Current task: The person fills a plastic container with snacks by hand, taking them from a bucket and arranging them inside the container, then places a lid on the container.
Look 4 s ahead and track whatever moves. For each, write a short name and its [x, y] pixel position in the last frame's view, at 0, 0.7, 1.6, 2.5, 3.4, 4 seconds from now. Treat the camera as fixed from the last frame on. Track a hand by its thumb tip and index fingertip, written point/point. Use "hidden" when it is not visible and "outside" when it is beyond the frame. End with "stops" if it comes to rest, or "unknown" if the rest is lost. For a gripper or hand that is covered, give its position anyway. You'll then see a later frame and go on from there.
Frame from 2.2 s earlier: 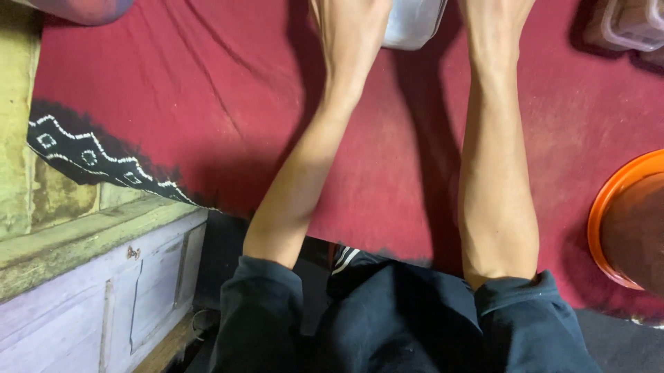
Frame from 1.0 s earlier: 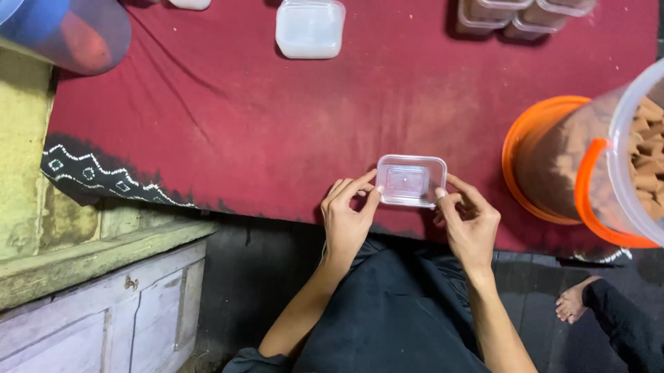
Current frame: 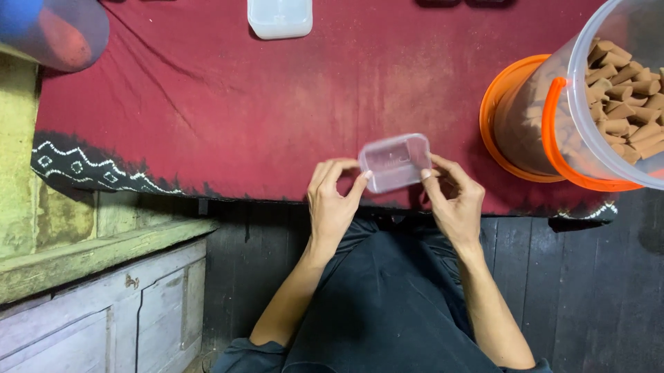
small clear plastic container: [395, 163] [390, 148] [395, 163] [387, 165] stops
left hand: [370, 172]/[359, 156] [365, 163]/[360, 138] [369, 158]/[368, 138] [398, 155]/[399, 154] outside [624, 111]/[614, 114]
right hand: [422, 173]/[426, 155] [416, 162]/[416, 140] [425, 164]/[421, 144] [470, 192]/[468, 175] outside outside

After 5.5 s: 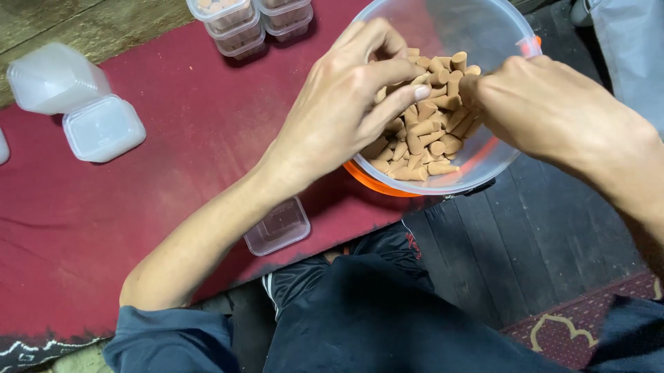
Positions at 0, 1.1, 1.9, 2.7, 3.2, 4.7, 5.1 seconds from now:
brown cone-shaped snack: [419, 81] [242, 188] hidden hidden hidden hidden hidden
brown cone-shaped snack: hidden [452, 98] hidden [245, 200] [247, 199] hidden hidden
left hand: [423, 88]/[415, 83] [242, 190]/[242, 179] [235, 209]/[236, 207] [241, 207]/[236, 203] [239, 204]/[236, 206] [282, 182]/[272, 168] [341, 144]/[340, 128]
right hand: [485, 103]/[492, 101] [481, 99]/[477, 98] [265, 199]/[262, 201] [255, 197]/[253, 196] [257, 196]/[258, 194] [459, 102]/[462, 74] [453, 89]/[435, 66]

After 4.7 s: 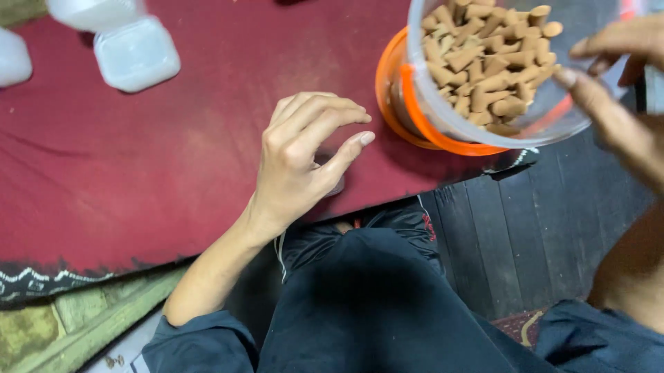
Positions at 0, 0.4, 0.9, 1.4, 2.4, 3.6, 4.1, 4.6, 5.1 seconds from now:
brown cone-shaped snack: hidden hidden hidden hidden [579, 62] [355, 155] [324, 150] stops
left hand: [367, 139]/[362, 121] [459, 100]/[465, 80] [467, 8]/outside [454, 15]/outside [454, 30]/[444, 37] [299, 160]/[295, 154] [305, 147]/[306, 141] [299, 154]/[293, 126] [292, 162]/[286, 143]
right hand: [563, 77]/[579, 43] [562, 60]/[548, 30] [494, 32]/[505, 27] [458, 55]/[467, 43] [623, 73]/[630, 58] [381, 164]/[371, 149] [343, 150]/[333, 140] [334, 150]/[333, 142] [336, 150]/[332, 140]

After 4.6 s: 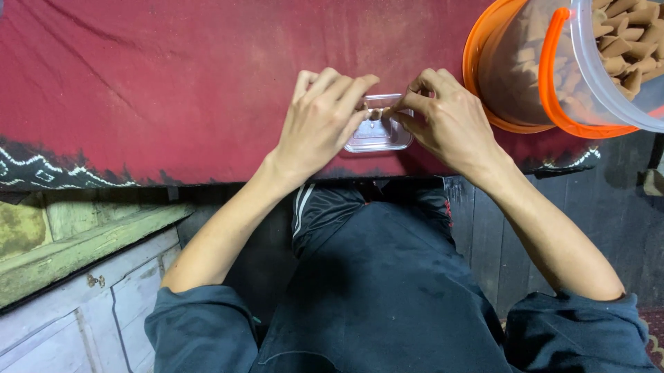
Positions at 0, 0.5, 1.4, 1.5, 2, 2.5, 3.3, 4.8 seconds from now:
brown cone-shaped snack: [387, 113] [386, 111] [389, 106] [389, 106] [392, 127] stops
left hand: [365, 109]/[373, 74] [356, 115]/[359, 91] [377, 112]/[380, 91] [378, 114]/[379, 91] [371, 117]/[369, 91] [360, 111]/[358, 101] [359, 110]/[356, 102] [356, 115]/[354, 99]
right hand: [398, 115]/[399, 106] [400, 115]/[400, 103] [398, 114]/[400, 100] [398, 114]/[400, 100] [400, 115]/[403, 99] [385, 109]/[387, 99] [385, 106]/[380, 100] [381, 110]/[381, 97]

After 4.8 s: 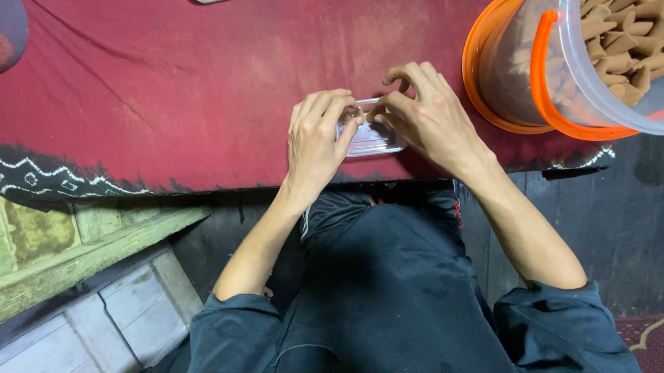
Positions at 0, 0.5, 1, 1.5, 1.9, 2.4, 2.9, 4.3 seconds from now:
brown cone-shaped snack: [372, 115] [371, 115] [374, 114] [378, 122] [381, 128] [385, 135] stops
left hand: [358, 119]/[355, 104] [357, 118]/[358, 107] [362, 124]/[357, 96] [408, 121]/[411, 111] [558, 101]/[566, 86] outside [652, 23]/outside [611, 80]/[630, 60]
right hand: [382, 114]/[382, 101] [381, 116]/[385, 105] [382, 118]/[383, 100] [460, 159]/[471, 141] outside [657, 78]/[646, 59] [638, 85]/[644, 65] outside

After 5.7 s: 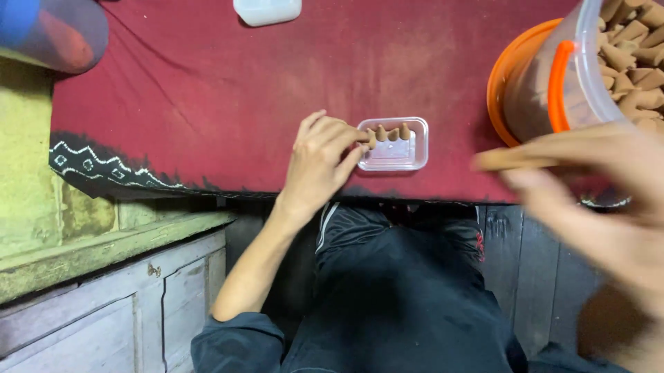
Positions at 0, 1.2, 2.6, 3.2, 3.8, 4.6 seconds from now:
brown cone-shaped snack: [508, 160] [379, 148] [381, 133] hidden hidden hidden
left hand: [366, 148]/[368, 137] [361, 152]/[359, 141] [365, 134]/[369, 135] [411, 130]/[410, 108] [617, 71]/[629, 44] outside
right hand: [469, 191]/[467, 161] [394, 155]/[394, 146] [390, 146]/[386, 137] [639, 139]/[644, 121] outside outside

